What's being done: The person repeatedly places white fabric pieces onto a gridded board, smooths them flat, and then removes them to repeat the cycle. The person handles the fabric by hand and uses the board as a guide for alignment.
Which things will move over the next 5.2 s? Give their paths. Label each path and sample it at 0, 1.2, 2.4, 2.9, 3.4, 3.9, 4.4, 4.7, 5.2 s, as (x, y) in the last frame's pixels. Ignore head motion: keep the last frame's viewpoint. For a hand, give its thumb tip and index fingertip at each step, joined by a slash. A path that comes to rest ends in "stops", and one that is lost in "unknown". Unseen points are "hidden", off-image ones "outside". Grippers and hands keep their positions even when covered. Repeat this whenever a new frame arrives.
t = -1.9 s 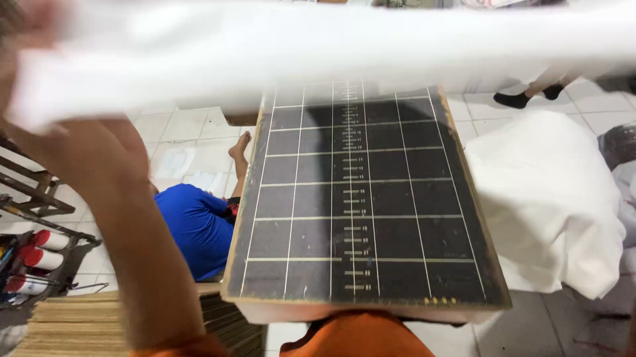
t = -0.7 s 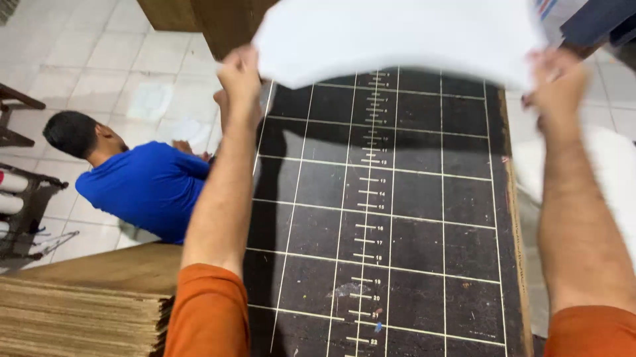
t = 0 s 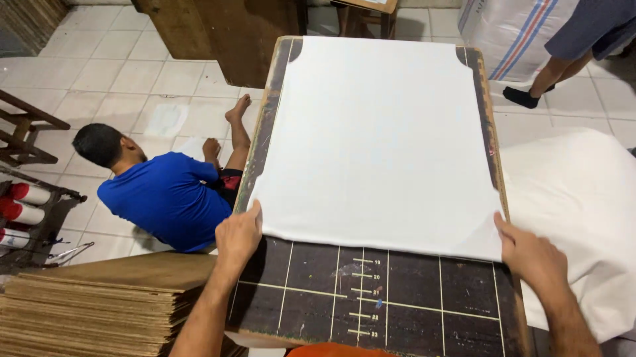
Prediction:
white fabric shirt panel: (378, 144) (373, 181) (368, 206) (369, 212) (375, 206) (373, 198) stops
left hand: (255, 220)/(257, 202) (235, 278)/(241, 255) (221, 325)/(232, 292) (218, 333)/(230, 296) (222, 337)/(197, 292) (216, 338)/(191, 303) (204, 240)/(198, 222) (272, 150)/(257, 125) (296, 77)/(287, 73)
right hand: (507, 234)/(493, 216) (513, 322)/(505, 295) outside/(514, 355) outside outside outside (571, 295)/(577, 283) (515, 164)/(521, 153) (453, 83)/(465, 82)

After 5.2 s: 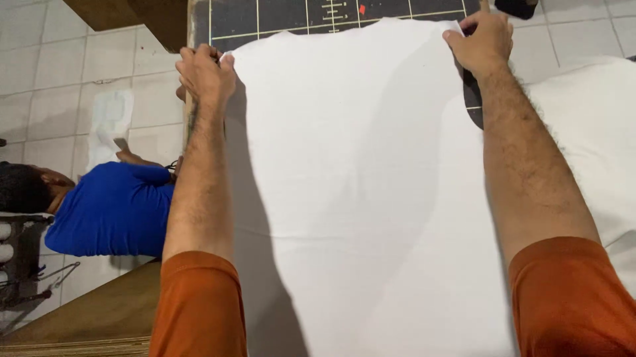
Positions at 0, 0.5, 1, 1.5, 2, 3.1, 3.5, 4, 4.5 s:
left hand: (230, 57)/(216, 54) (220, 54)/(207, 55) (299, 164)/(281, 128) (288, 240)/(263, 206) outside/(309, 328) outside outside outside outside
right hand: (446, 30)/(462, 26) (453, 23)/(471, 30) (436, 144)/(455, 105) (467, 331)/(503, 283) outside/(495, 328) outside outside (123, 344)/(136, 331) (106, 345)/(122, 320)

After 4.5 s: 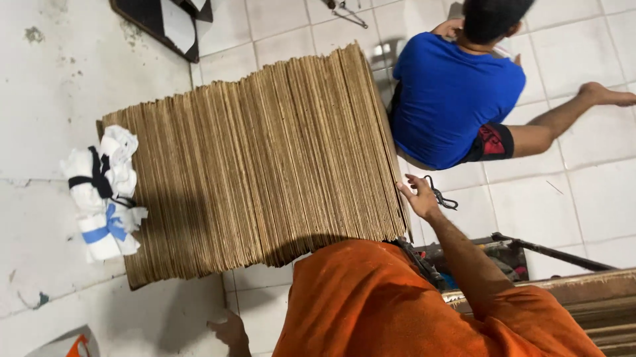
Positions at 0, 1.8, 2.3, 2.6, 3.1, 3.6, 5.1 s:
black gridded board: (384, 139) (551, 219) outside outside outside outside outside
left hand: (224, 308)/(206, 326) (312, 243)/(304, 215) (485, 296)/(477, 301) (514, 321)/(503, 303) (512, 354)/(520, 323) outside/(521, 330) outside
right hand: (398, 184)/(405, 175) outside outside outside outside outside outside

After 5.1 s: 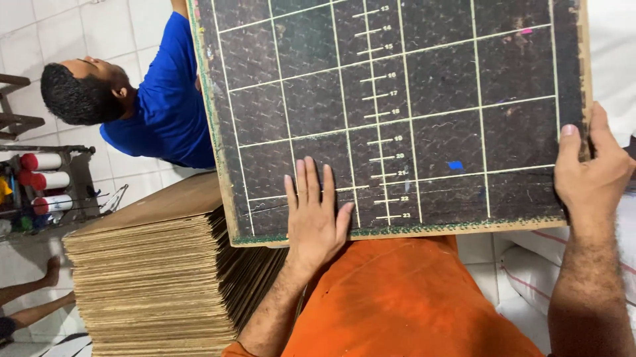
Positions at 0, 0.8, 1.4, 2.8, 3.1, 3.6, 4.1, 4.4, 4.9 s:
left hand: (351, 202)/(326, 165) (474, 219)/(455, 167) (572, 193)/(568, 146) outside (618, 100)/(615, 103) outside outside outside outside
right hand: (570, 129)/(594, 102) (581, 150)/(586, 120) (521, 168)/(521, 161) outside (567, 140)/(573, 140) outside outside outside outside/(610, 354)

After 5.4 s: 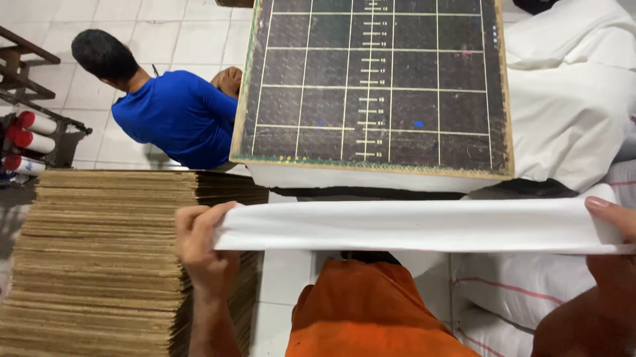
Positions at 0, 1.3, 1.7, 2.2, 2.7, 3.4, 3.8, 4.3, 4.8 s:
white fabric shirt panel: (407, 226) outside outside outside outside (378, 18) (377, 28) (376, 39) (375, 53)
left hand: (234, 224)/(226, 203) outside outside outside (266, 19)/(268, 21) (250, 123)/(253, 108) (248, 137)/(251, 121) (243, 147)/(248, 128) (241, 154)/(227, 129)
right hand: (597, 231)/(591, 204) outside outside outside (493, 21)/(484, 8) (499, 140)/(489, 122) (499, 153)/(490, 133) (503, 160)/(491, 140) (501, 180)/(491, 158)

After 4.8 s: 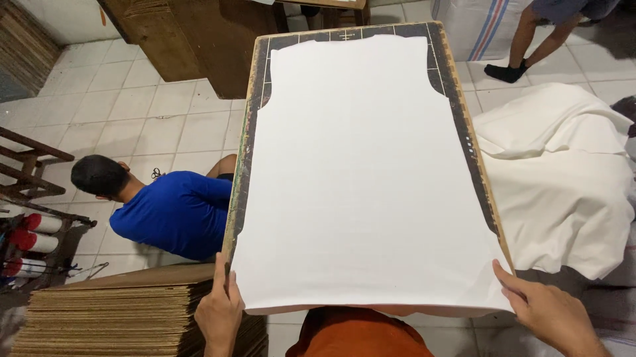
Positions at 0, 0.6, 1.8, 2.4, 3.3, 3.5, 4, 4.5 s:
white fabric shirt panel: (358, 169) (359, 177) (361, 178) (357, 185) (357, 180) (357, 170) stops
left hand: (233, 279)/(218, 254) (226, 294)/(196, 282) (229, 306)/(203, 295) (225, 287)/(207, 273) (324, 252)/(309, 220) (326, 253)/(310, 224) stops
right hand: (508, 293)/(493, 265) (506, 322)/(529, 271) (500, 330)/(504, 322) (539, 261)/(543, 244) (450, 119)/(458, 124) (427, 68)/(441, 67) (422, 56)/(433, 53) (424, 53)/(435, 46)

